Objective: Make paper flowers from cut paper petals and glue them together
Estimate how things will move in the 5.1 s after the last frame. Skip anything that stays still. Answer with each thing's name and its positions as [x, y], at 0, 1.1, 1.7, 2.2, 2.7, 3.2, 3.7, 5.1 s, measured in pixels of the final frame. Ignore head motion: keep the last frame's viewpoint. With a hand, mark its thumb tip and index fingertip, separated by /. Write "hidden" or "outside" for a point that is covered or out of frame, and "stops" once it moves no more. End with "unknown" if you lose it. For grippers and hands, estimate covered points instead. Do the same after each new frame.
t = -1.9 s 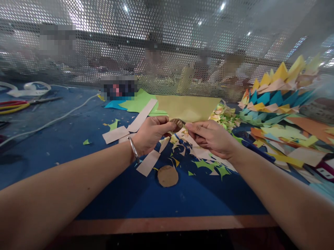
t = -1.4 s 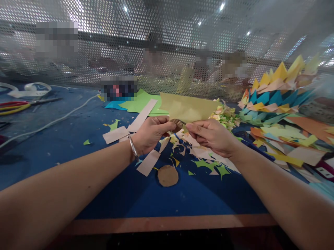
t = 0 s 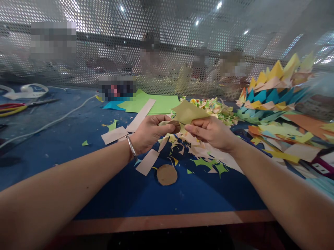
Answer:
red thread snips: hidden hidden hidden hidden [181, 126] [191, 119] [185, 117] [185, 125]
yellow paper sheet: [189, 113] [191, 120] [193, 122] [199, 118] hidden hidden hidden hidden
left hand: [178, 128]/[174, 128] [179, 129]/[175, 130] [178, 133]/[177, 132] [178, 133]/[177, 133] [183, 140]/[182, 137] [185, 130]/[180, 126] [183, 125]/[176, 124] [181, 125]/[178, 128]
right hand: [185, 127]/[199, 138] [183, 129]/[197, 139] [181, 131]/[197, 138] [184, 121]/[194, 132] [178, 131]/[183, 136] [183, 124]/[187, 127] [186, 118]/[186, 131] [185, 122]/[193, 137]

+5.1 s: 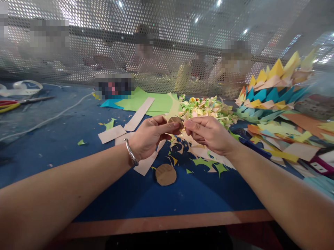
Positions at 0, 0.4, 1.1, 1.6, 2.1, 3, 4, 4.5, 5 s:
right hand: [184, 121]/[192, 136] [184, 121]/[192, 136] [185, 121]/[192, 136] [185, 121]/[193, 136] [186, 123]/[195, 136] [187, 123]/[198, 137] stops

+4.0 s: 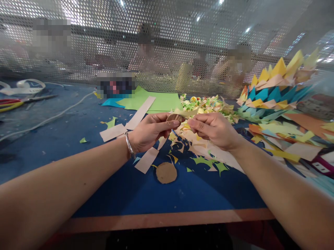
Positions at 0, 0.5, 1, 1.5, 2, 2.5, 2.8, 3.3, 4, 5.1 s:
small cardboard circle: [174, 119] [174, 120] [175, 121] [174, 122] [174, 123] [175, 124] [175, 125] [175, 128] [175, 130] [175, 151]
red thread snips: hidden hidden hidden hidden hidden hidden hidden hidden [183, 127] [191, 118]
left hand: [182, 125]/[180, 127] [181, 124]/[178, 129] [179, 126]/[179, 129] [178, 128]/[178, 132] [178, 128]/[177, 132] [178, 130]/[179, 133] [178, 131]/[179, 134] [180, 135]/[178, 140] [179, 135]/[177, 140] [182, 154]/[178, 147]
right hand: [188, 121]/[199, 135] [187, 122]/[200, 136] [185, 124]/[200, 135] [184, 125]/[201, 136] [184, 125]/[200, 136] [184, 125]/[198, 137] [184, 126]/[197, 137] [182, 130]/[194, 139] [182, 132]/[196, 140] [185, 125]/[203, 130]

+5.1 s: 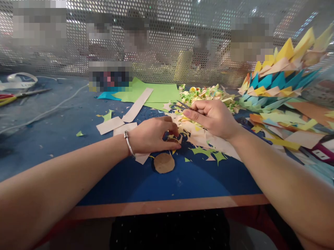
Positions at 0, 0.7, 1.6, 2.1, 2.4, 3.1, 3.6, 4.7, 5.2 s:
small cardboard circle: [172, 142] [166, 145] [160, 148] [158, 142] [145, 149] stops
red thread snips: [188, 108] [189, 112] [190, 116] [194, 103] [196, 92] [193, 96] [184, 116] stops
yellow paper sheet: hidden hidden [192, 122] [192, 122] [192, 122] [175, 82] [157, 102] [157, 96] [157, 96]
pale pink paper rectangle: [125, 129] [125, 129] [125, 129] [125, 129] [125, 129] [125, 129] [125, 129] [124, 128] [132, 121]
left hand: [179, 145]/[176, 139] [172, 148]/[168, 143] [160, 144]/[159, 145] [155, 144]/[157, 149] [164, 125]/[167, 122] [164, 93]/[165, 94] [147, 106]/[147, 100] [131, 133]/[127, 128] [138, 121]/[134, 120]
right hand: [181, 115]/[201, 120] [179, 118]/[197, 124] [178, 123]/[193, 125] [187, 108]/[204, 116] [194, 98]/[206, 110] [191, 104]/[202, 112] [176, 125]/[188, 126] stops

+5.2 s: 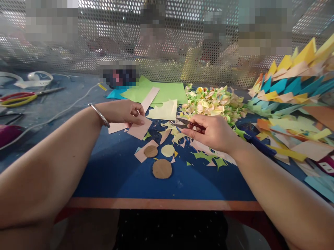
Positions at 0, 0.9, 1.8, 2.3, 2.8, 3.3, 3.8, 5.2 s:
large cardboard circle: [162, 169] [160, 168] [172, 134] [174, 132] [174, 131] [172, 131] [175, 129] [175, 117]
red thread snips: [190, 124] [171, 162] [183, 136] [186, 134] [187, 133] [187, 127] [190, 121] [186, 120]
pale pink paper rectangle: [140, 128] [146, 111] [172, 123] [173, 121] [173, 121] [173, 119] [173, 118] [168, 108]
left hand: [145, 125]/[141, 122] [149, 106]/[145, 104] [175, 123]/[173, 125] [169, 121]/[181, 123] [167, 126]/[182, 122] [175, 129]/[181, 118] [175, 129]/[178, 119] [177, 118]/[174, 122]
right hand: [181, 133]/[192, 133] [161, 179]/[168, 161] [173, 144]/[174, 127] [174, 142]/[175, 125] [174, 142]/[176, 124] [177, 137]/[179, 121] [181, 127]/[186, 125] [186, 118]/[190, 128]

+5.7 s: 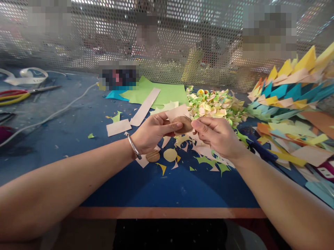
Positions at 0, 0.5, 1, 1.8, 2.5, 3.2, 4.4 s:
pale pink paper rectangle: [178, 114] [179, 112] [181, 111] [183, 111] [183, 111] [184, 112] [187, 116]
left hand: [185, 126]/[185, 124] [186, 125]/[182, 125] [187, 123]/[183, 123] [186, 123]/[183, 124] [185, 123]/[179, 128] [186, 125]/[180, 130] [188, 128]/[181, 133]

